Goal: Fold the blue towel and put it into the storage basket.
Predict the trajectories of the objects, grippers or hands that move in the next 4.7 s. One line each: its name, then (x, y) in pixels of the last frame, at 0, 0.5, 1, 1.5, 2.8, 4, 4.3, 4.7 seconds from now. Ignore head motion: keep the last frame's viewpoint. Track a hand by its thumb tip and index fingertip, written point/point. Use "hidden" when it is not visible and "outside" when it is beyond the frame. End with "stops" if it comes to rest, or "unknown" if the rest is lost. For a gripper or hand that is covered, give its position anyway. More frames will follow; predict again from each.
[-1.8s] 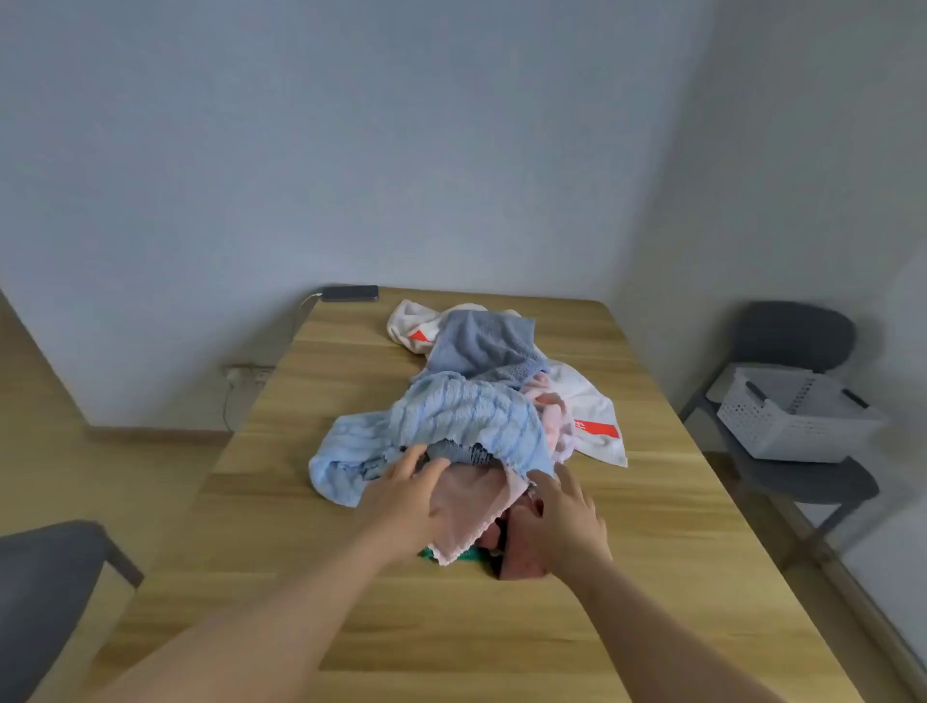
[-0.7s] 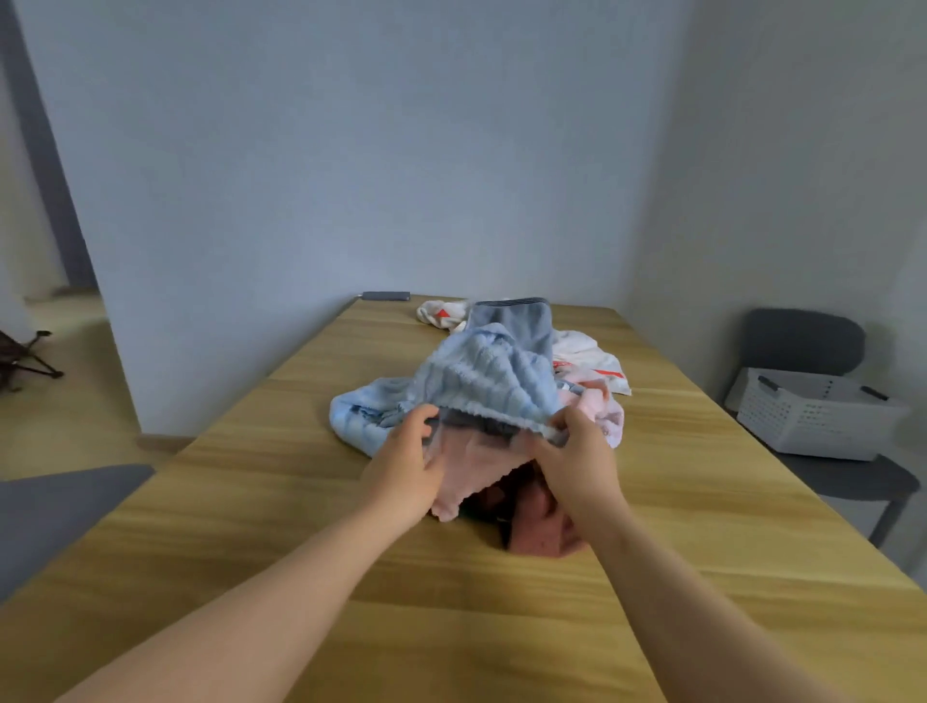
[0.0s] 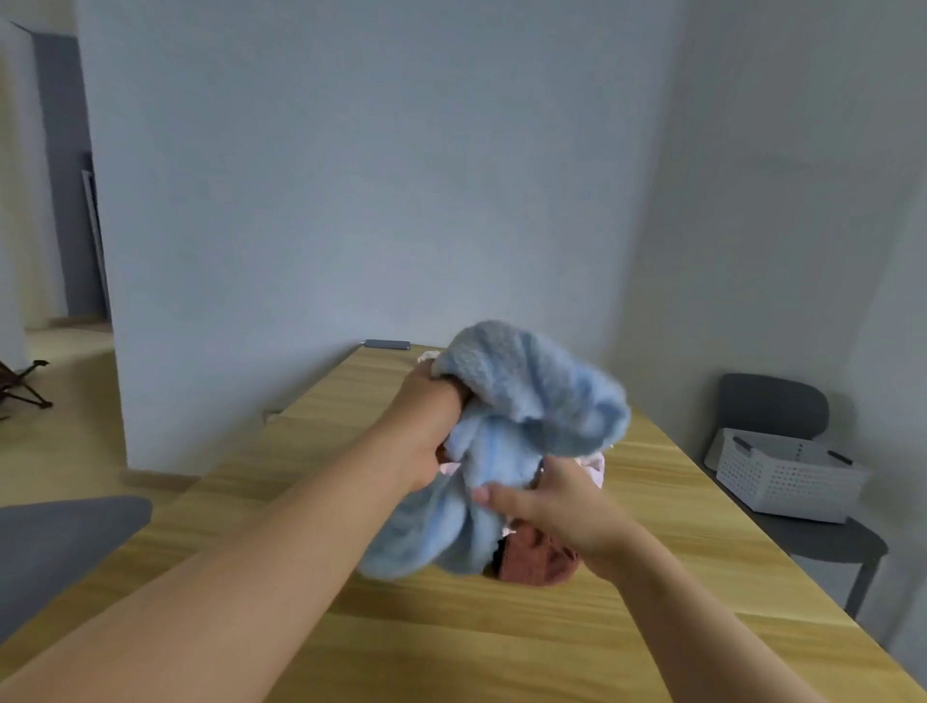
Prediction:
light blue striped towel: (500, 435) (524, 561) (499, 478) (570, 400) (477, 451) (438, 556) (419, 544) (392, 543)
left hand: (474, 373)/(490, 378) (498, 533)/(507, 506) (474, 437)/(474, 431) (449, 397)/(446, 377) (426, 482)/(464, 433) (427, 559)/(421, 514) (523, 611)/(524, 557) (498, 604)/(492, 544)
right hand: (472, 494)/(473, 469) (541, 527)/(542, 522) (509, 450)/(508, 450) (558, 388)/(555, 386) (616, 504)/(611, 469) (652, 554)/(655, 533) (632, 574)/(636, 585) (556, 579)/(564, 506)

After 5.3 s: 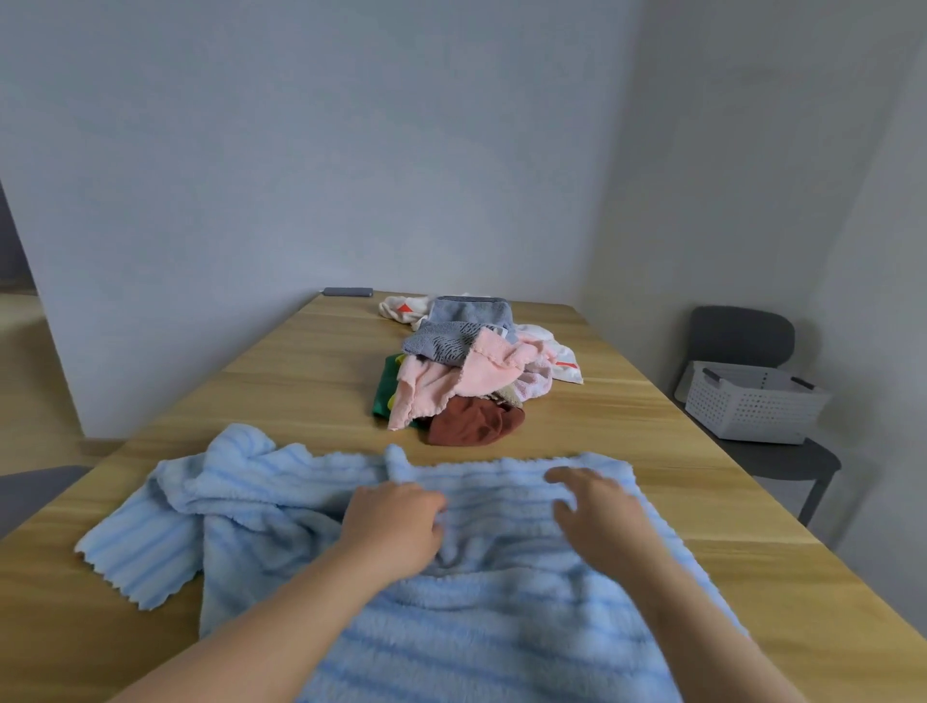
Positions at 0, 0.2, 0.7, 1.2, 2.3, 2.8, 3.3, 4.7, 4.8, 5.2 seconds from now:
light blue striped towel: (427, 565) (426, 563) (478, 552) (521, 521) (442, 498) (475, 508) (440, 557) (547, 584) (494, 587) (462, 598)
left hand: (444, 508)/(450, 495) (440, 497)/(436, 463) (441, 477)/(460, 462) (337, 520)/(303, 458) (245, 409)/(231, 369) (293, 614)/(302, 543) (82, 590)/(23, 546) (428, 524)/(446, 494) (376, 519)/(397, 489) (434, 488)/(483, 452)
right hand: (553, 493)/(540, 463) (489, 523)/(497, 483) (461, 497)/(463, 472) (354, 542)/(367, 476) (386, 443)/(394, 397) (352, 597)/(352, 563) (351, 594)/(350, 613) (625, 568)/(616, 547) (598, 563)/(593, 569) (510, 586)/(506, 545)

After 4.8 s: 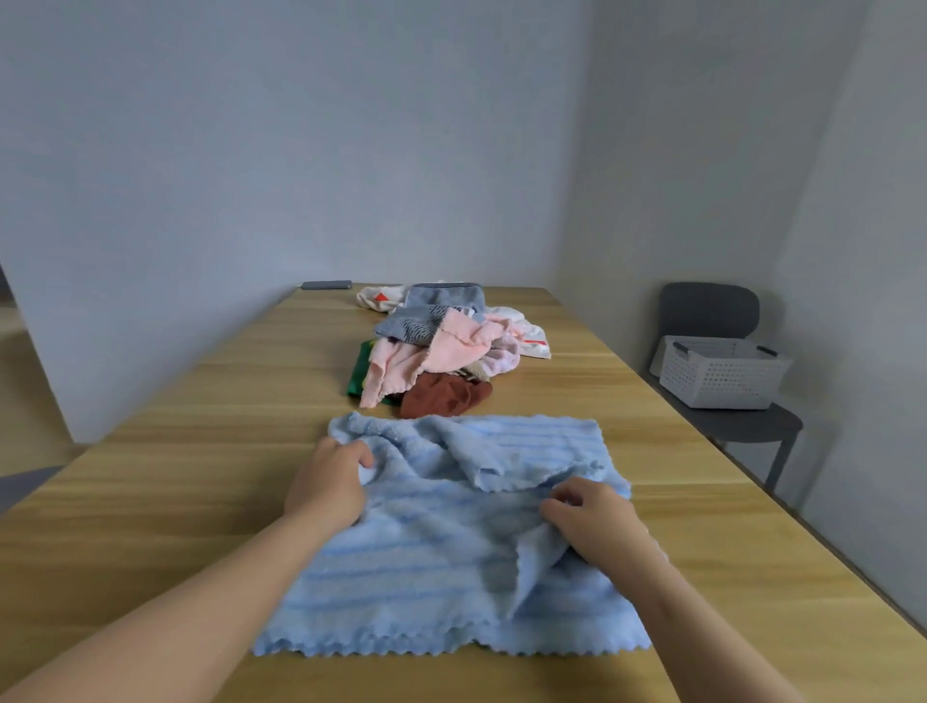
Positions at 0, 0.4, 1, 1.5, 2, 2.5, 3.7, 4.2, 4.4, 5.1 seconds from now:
light blue striped towel: (456, 533) (426, 543) (464, 525) (450, 530) (434, 531) (431, 541) (429, 548) (432, 523) (431, 513) (426, 512)
left hand: (349, 483)/(369, 456) (401, 452)/(446, 419) (478, 373)/(492, 370) (529, 469)/(533, 457) (464, 671)/(473, 585) (332, 639)/(325, 635) (265, 488)/(254, 490) (314, 429)/(309, 417) (324, 424)/(318, 426) (331, 412)/(323, 411)
right hand: (546, 504)/(542, 511) (464, 525)/(463, 494) (575, 532)/(545, 530) (590, 564)/(600, 574) (615, 576)/(612, 566) (606, 597)/(611, 570) (592, 512)/(596, 513) (541, 426)/(554, 440) (545, 408)/(550, 411) (526, 427)/(527, 421)

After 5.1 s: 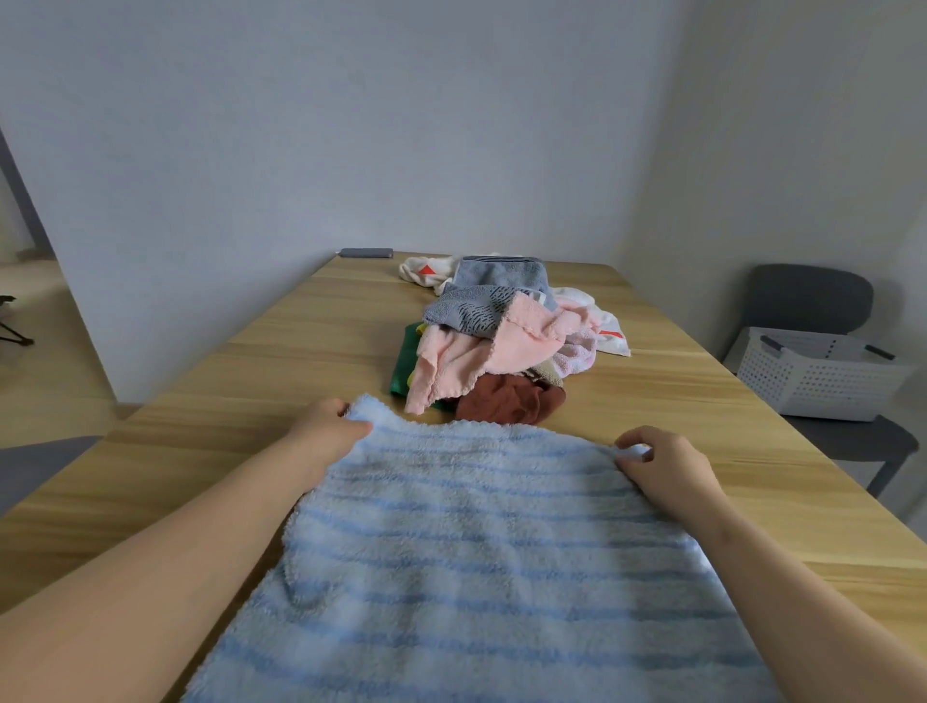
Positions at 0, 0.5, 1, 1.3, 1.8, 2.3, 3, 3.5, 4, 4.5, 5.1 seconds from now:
light blue striped towel: (485, 558) (502, 552) (502, 550) (509, 575) (511, 612) (507, 587) (504, 532) (506, 638) (493, 598) (510, 618) (494, 593)
left hand: (371, 419)/(362, 416) (390, 419)/(367, 404) (391, 405)/(375, 413) (390, 454)/(348, 440) (310, 497)/(308, 497) (368, 432)/(344, 455) (296, 398)/(316, 376) (285, 615)/(274, 578) (325, 549)/(280, 513) (617, 586)/(586, 490) (420, 485)/(409, 514)
right hand: (617, 455)/(617, 447) (658, 455)/(658, 428) (657, 432)/(657, 432) (651, 487)/(673, 480) (710, 547)/(716, 527) (666, 487)/(697, 480) (712, 439)/(700, 409) (731, 648)/(768, 696) (697, 648)/(673, 568) (617, 553)/(587, 566) (555, 549)/(569, 507)

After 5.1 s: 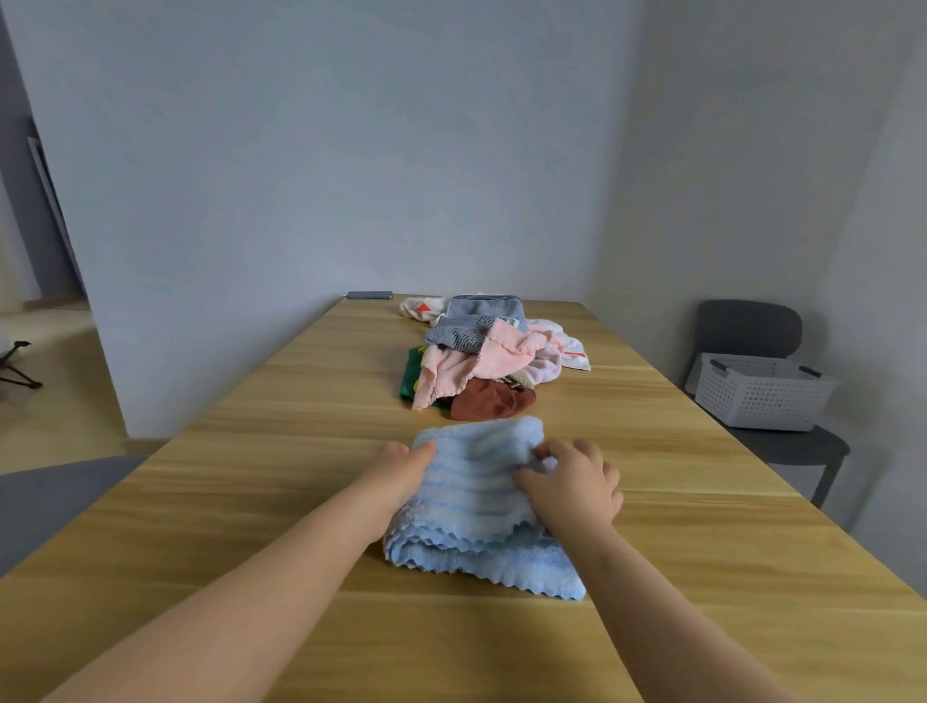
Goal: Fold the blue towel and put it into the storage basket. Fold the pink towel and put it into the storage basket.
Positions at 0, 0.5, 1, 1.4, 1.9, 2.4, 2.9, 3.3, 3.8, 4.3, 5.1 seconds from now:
light blue striped towel: (481, 504) (506, 500) (558, 356) (765, 311) outside outside (853, 308) (771, 348) (744, 401) (760, 362) hidden
left hand: (431, 435)/(423, 457) (482, 463)/(474, 490) (537, 341)/(520, 354) (714, 305)/(689, 281) outside outside (838, 314)/(812, 308) (757, 357)/(742, 349) (734, 400)/(715, 390) (733, 342)/(730, 345) (636, 325)/(636, 320)
right hand: (520, 471)/(530, 450) (535, 482)/(549, 500) (579, 368)/(562, 383) (795, 330)/(777, 341) outside outside (857, 329)/(848, 316) (785, 358)/(774, 349) (755, 404)/(748, 406) (741, 347)/(737, 347) (661, 329)/(664, 325)

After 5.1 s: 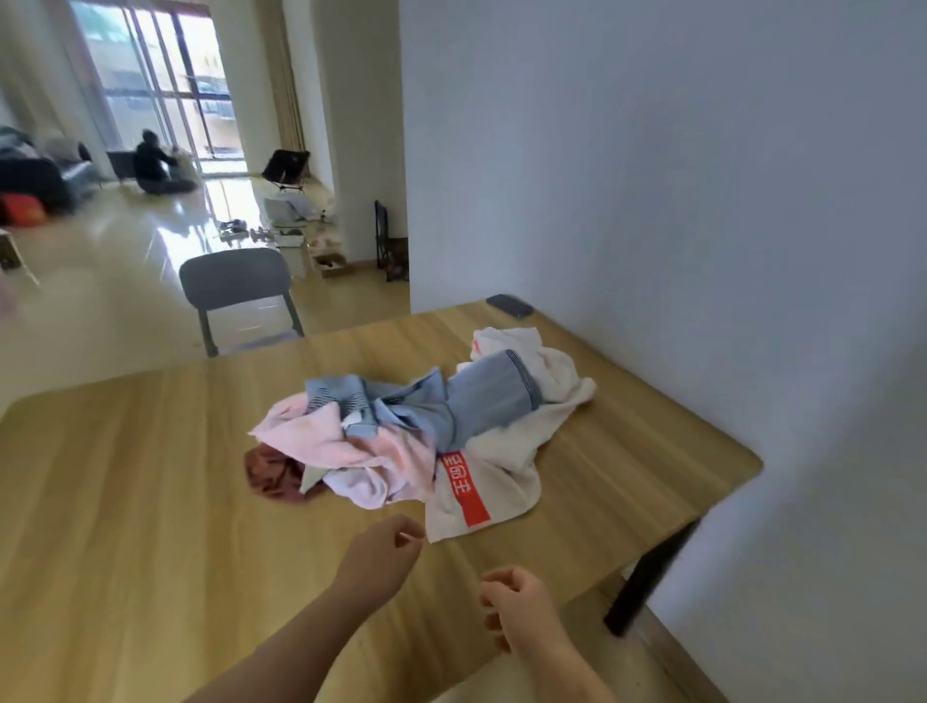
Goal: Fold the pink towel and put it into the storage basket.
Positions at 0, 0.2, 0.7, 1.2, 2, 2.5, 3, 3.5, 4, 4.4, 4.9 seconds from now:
pink towel: (330, 439) (330, 439) (332, 452) (297, 369) (135, 519) (136, 435) (72, 572) (74, 637) (148, 605) (146, 629) (101, 656)
left hand: (417, 540)/(429, 536) (347, 507)/(359, 496) (314, 449)/(323, 415) (218, 332)/(222, 333) outside/(19, 360) (27, 260)/(40, 261) (9, 491)/outside (33, 529)/(6, 541) (53, 571)/(90, 571) (27, 624)/(74, 609) (47, 582)/(111, 555)
right hand: (484, 592)/(479, 590) (425, 554)/(419, 551) (348, 487)/(350, 462) (294, 320)/(285, 323) (169, 465)/(149, 466) (136, 360)/(164, 369) outside outside outside/(97, 655) outside outside

